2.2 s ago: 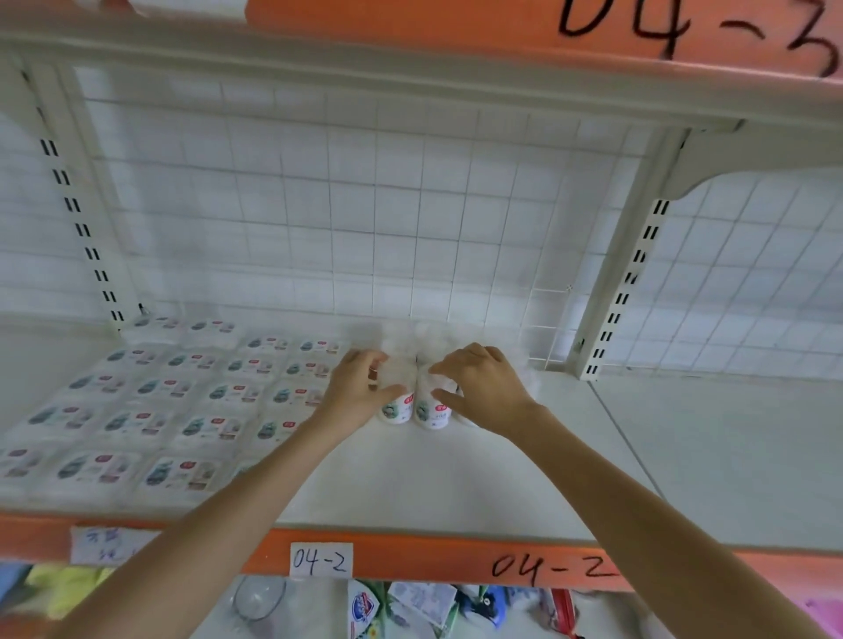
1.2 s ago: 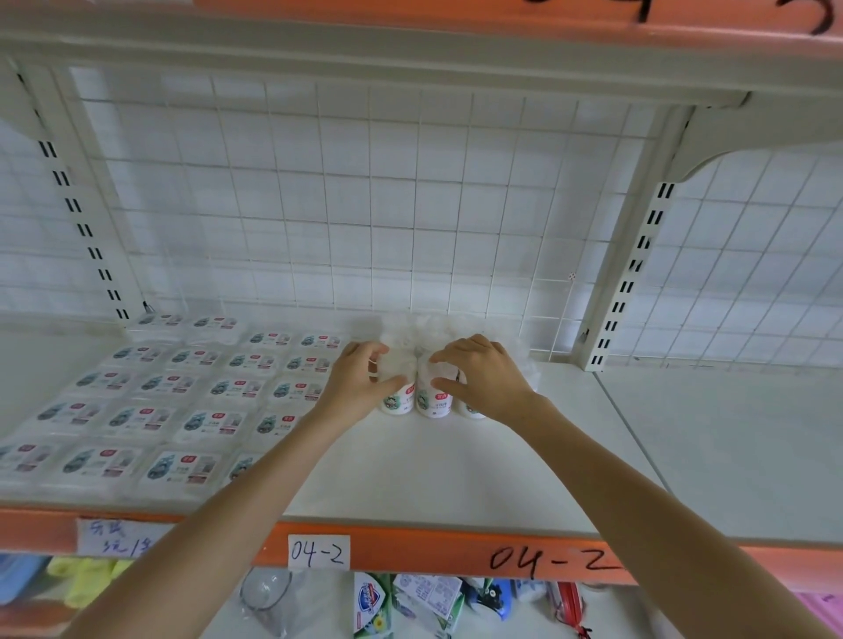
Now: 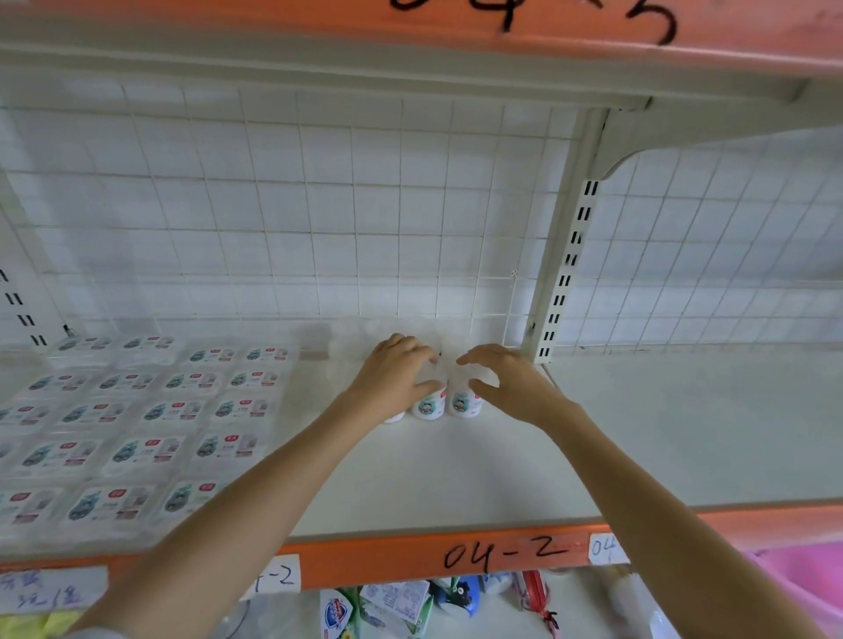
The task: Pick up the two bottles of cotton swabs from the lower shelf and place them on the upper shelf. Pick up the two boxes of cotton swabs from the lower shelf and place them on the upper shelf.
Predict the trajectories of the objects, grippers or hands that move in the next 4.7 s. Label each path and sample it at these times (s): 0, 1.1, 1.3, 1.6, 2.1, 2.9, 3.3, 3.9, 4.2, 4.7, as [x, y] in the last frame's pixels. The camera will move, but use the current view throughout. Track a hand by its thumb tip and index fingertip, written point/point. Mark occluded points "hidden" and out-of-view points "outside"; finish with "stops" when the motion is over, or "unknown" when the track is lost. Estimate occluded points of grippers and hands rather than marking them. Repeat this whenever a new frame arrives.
left hand: [443, 378]/[437, 350] [426, 383]/[424, 353] [390, 411]/[388, 389] [275, 534]/[278, 507] outside unknown
right hand: [472, 380]/[458, 360] [463, 388]/[469, 351] [450, 415]/[458, 375] [396, 548]/[386, 496] outside unknown

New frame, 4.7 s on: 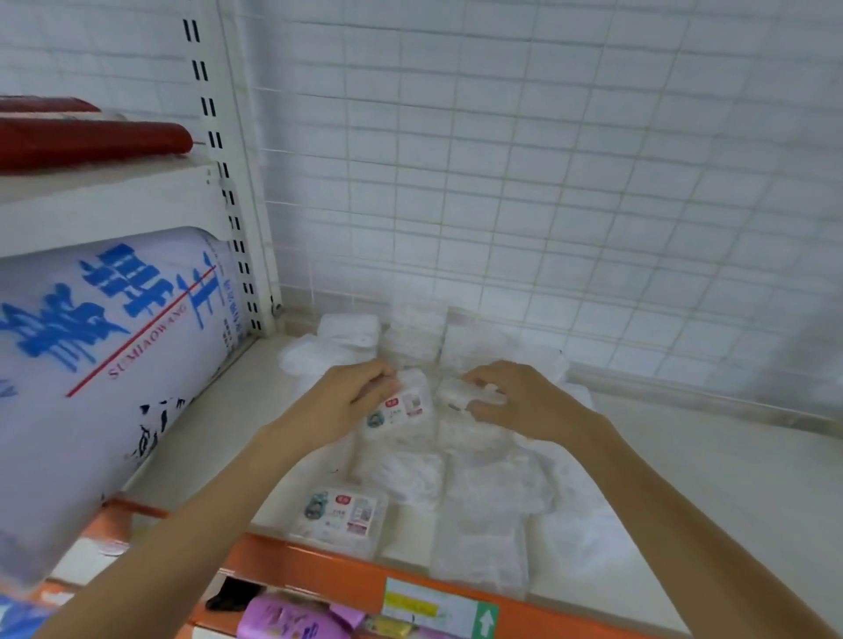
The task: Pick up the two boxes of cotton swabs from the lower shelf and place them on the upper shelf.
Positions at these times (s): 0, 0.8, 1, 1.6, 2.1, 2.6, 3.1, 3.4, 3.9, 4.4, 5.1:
clear cotton swab box: [399, 407] [380, 417] [413, 404] outside outside outside outside outside outside outside outside
clear cotton swab box: [468, 394] [464, 388] [510, 396] outside hidden hidden outside outside outside outside outside
left hand: [399, 381]/[391, 391] [374, 446]/[387, 378] [409, 439]/[426, 372] outside/[842, 600] outside outside outside outside outside outside outside
right hand: [466, 402]/[457, 379] [457, 412]/[457, 345] [507, 424]/[505, 353] outside unknown

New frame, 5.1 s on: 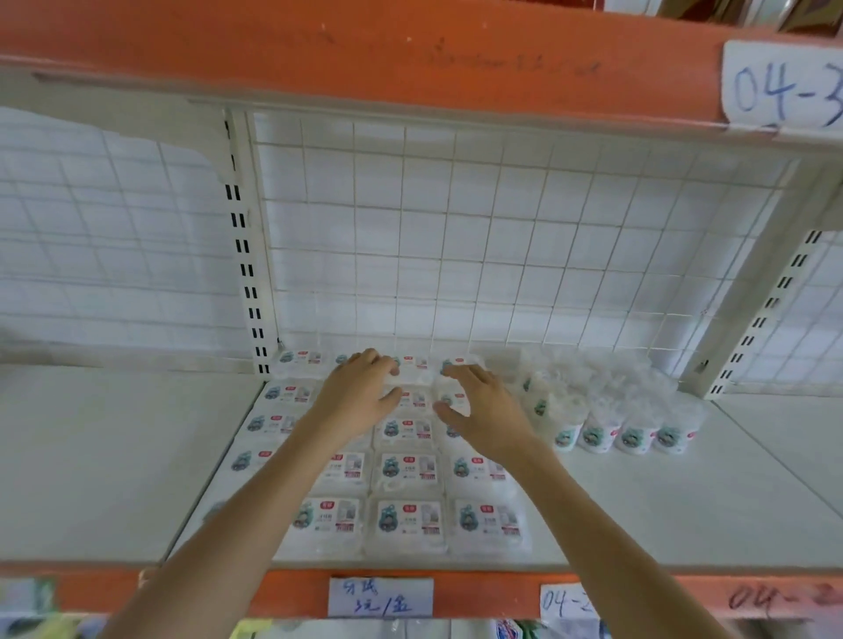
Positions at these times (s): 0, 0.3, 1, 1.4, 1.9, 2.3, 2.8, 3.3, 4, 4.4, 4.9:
left hand: [402, 380]/[400, 360] [309, 505]/[303, 481] outside unknown
right hand: [435, 399]/[441, 364] [406, 525]/[398, 498] outside outside outside outside outside outside outside outside outside

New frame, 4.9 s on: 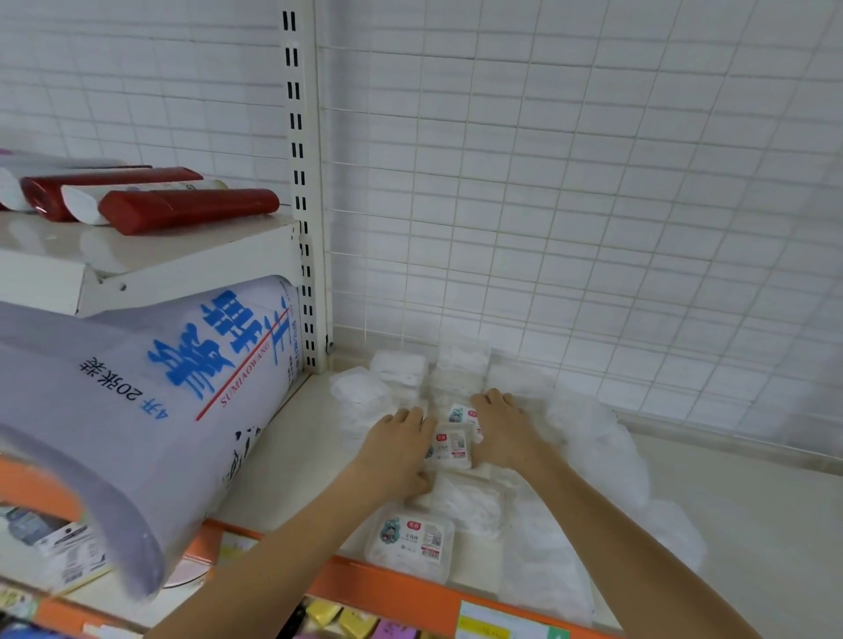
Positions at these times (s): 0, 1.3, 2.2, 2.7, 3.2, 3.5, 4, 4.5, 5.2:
clear cotton swab box: [448, 447] outside outside outside outside outside outside outside outside
clear cotton swab box: [464, 418] outside hidden outside outside outside outside outside outside
left hand: [430, 466]/[434, 420] outside unknown
right hand: [464, 446]/[471, 401] outside unknown

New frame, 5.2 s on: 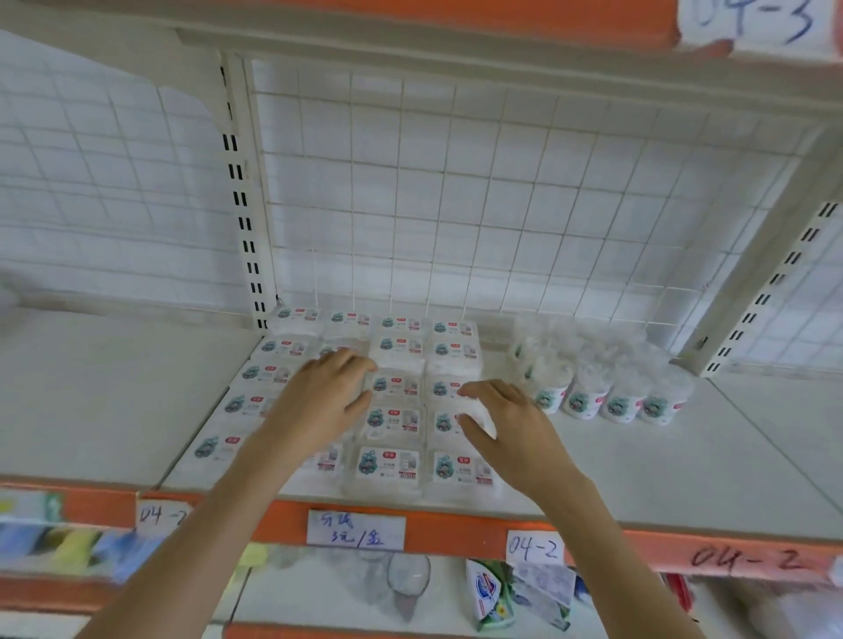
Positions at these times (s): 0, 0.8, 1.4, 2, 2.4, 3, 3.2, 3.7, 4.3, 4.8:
left hand: [371, 391]/[374, 365] outside unknown
right hand: [461, 413]/[458, 390] outside outside outside outside outside outside outside outside outside

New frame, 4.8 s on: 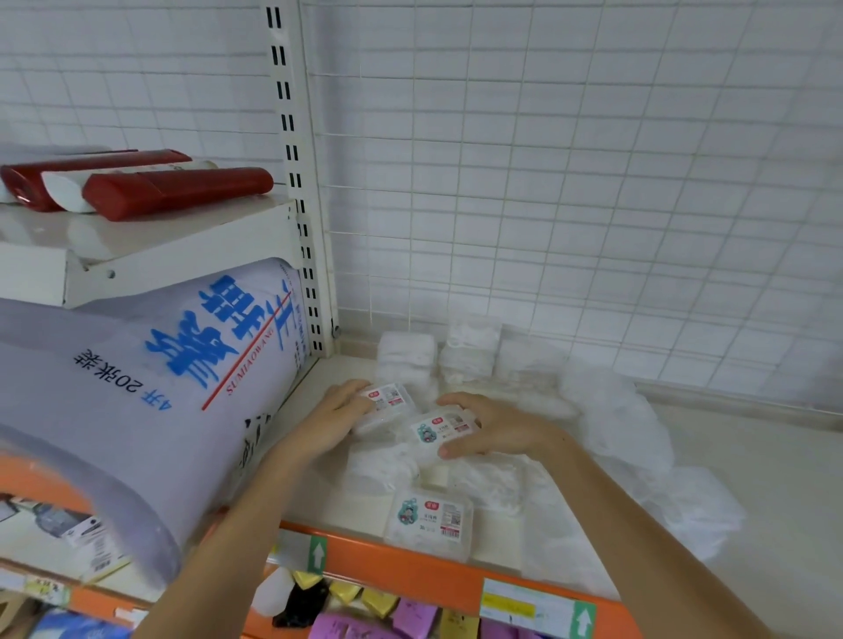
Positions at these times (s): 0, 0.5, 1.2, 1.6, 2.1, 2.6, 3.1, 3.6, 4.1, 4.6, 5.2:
clear cotton swab box: [383, 404] [401, 392] outside hidden hidden outside outside outside outside outside outside
clear cotton swab box: [443, 431] [481, 403] outside hidden hidden hidden outside outside outside outside outside
left hand: [376, 402]/[377, 388] [391, 428]/[390, 365] outside unknown
right hand: [437, 453]/[432, 401] [480, 427]/[487, 365] outside unknown

